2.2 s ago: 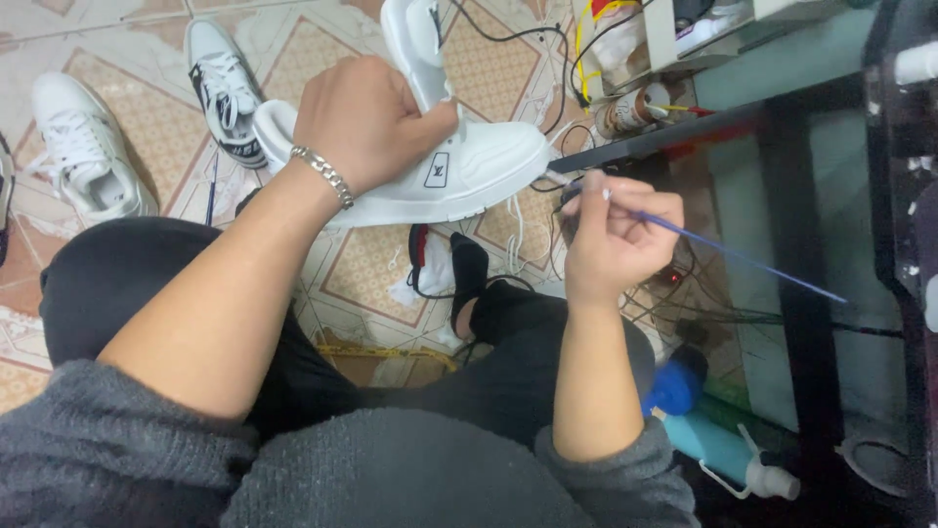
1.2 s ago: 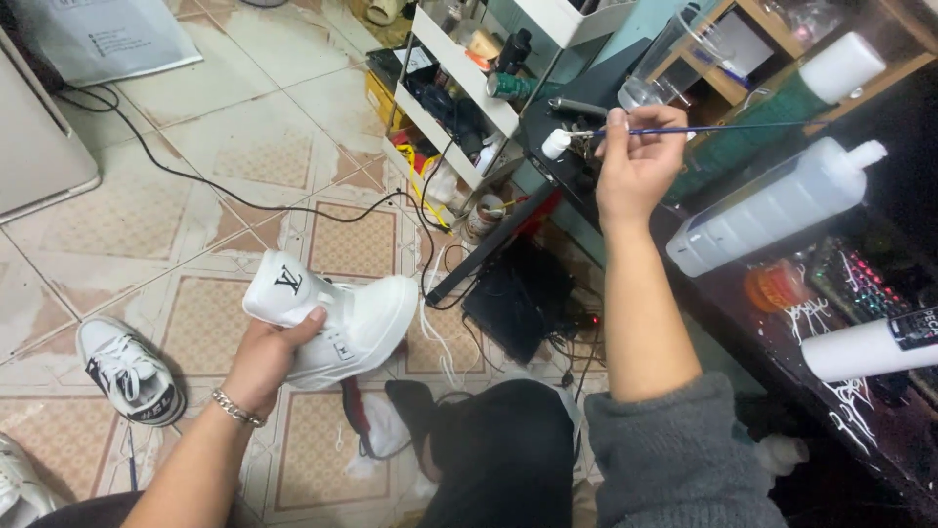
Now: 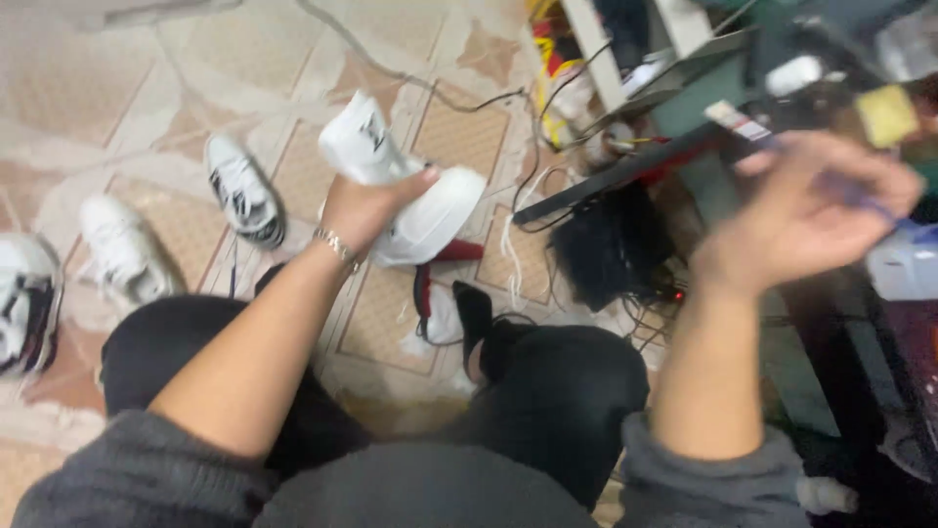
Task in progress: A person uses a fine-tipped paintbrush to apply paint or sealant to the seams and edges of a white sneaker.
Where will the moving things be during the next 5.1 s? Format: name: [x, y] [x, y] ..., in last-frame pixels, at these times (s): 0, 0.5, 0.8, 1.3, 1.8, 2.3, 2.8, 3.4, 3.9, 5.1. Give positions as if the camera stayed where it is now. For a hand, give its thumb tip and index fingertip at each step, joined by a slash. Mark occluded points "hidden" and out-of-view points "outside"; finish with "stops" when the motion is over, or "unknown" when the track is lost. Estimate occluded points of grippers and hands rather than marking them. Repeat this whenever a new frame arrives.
white sneaker with logo tongue: [410, 198] [397, 187] [397, 195] [390, 194] [389, 194] [391, 195] [392, 194] [391, 185] hidden [391, 176]
blue-handled paintbrush: [835, 182] [591, 288] [564, 306] [571, 304] [544, 319] [569, 315] [551, 333] [576, 306] [575, 317] [621, 279]
left hand: [437, 176]/[410, 166] [426, 153]/[350, 157] [428, 157]/[362, 162] [428, 155]/[373, 176] [428, 158]/[374, 180] [431, 159]/[374, 177] [430, 158]/[374, 175] [428, 149]/[360, 118] unknown
right hand: [820, 132]/[854, 164] [510, 238]/[541, 260] [479, 245]/[506, 268] [492, 234]/[514, 259] [460, 258]/[478, 277] [493, 245]/[510, 268] [461, 266]/[472, 281] [492, 250]/[517, 271] [493, 247]/[512, 271] [538, 221]/[563, 242]

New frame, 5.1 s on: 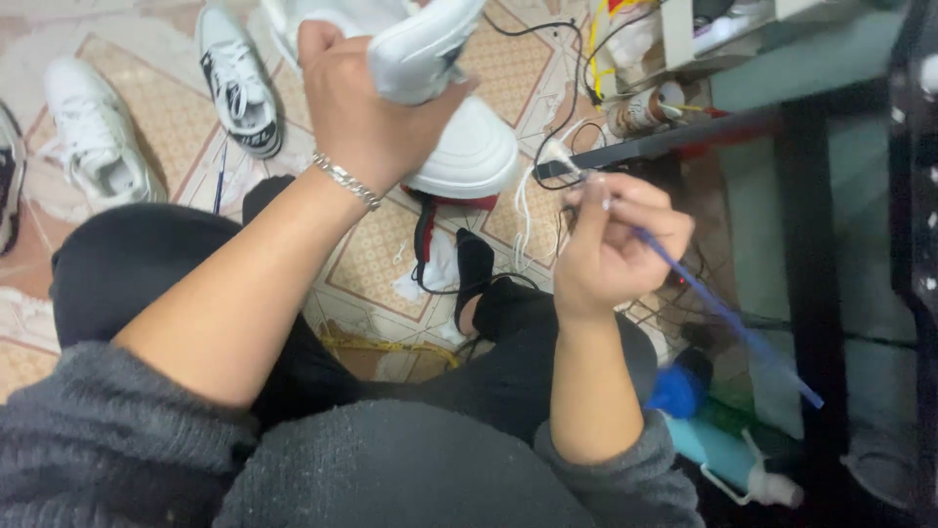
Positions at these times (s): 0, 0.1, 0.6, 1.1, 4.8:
white sneaker with logo tongue: [425, 95] [412, 93] [460, 105] [503, 122] hidden
blue-handled paintbrush: [686, 274] [732, 272] outside outside [611, 290]
left hand: [472, 80]/[408, 92] [470, 69]/[417, 38] [389, 16]/[429, 11] [338, 25]/[499, 67] unknown
right hand: [599, 186]/[624, 218] [664, 182]/[701, 212] outside outside [501, 220]/[521, 253]

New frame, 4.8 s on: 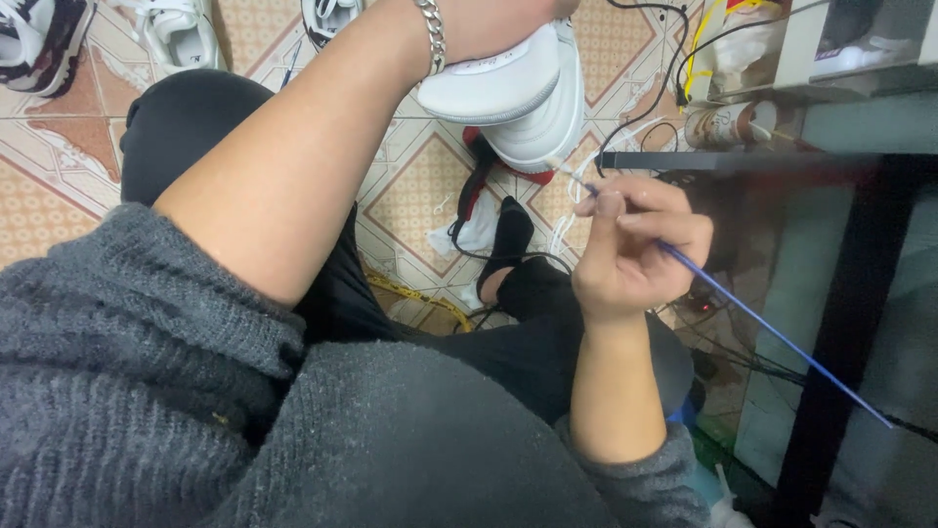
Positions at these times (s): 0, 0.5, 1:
blue-handled paintbrush: [718, 287] [737, 299] [754, 300]
right hand: [616, 185]/[626, 226] [626, 190]/[635, 232] [642, 205]/[662, 236]

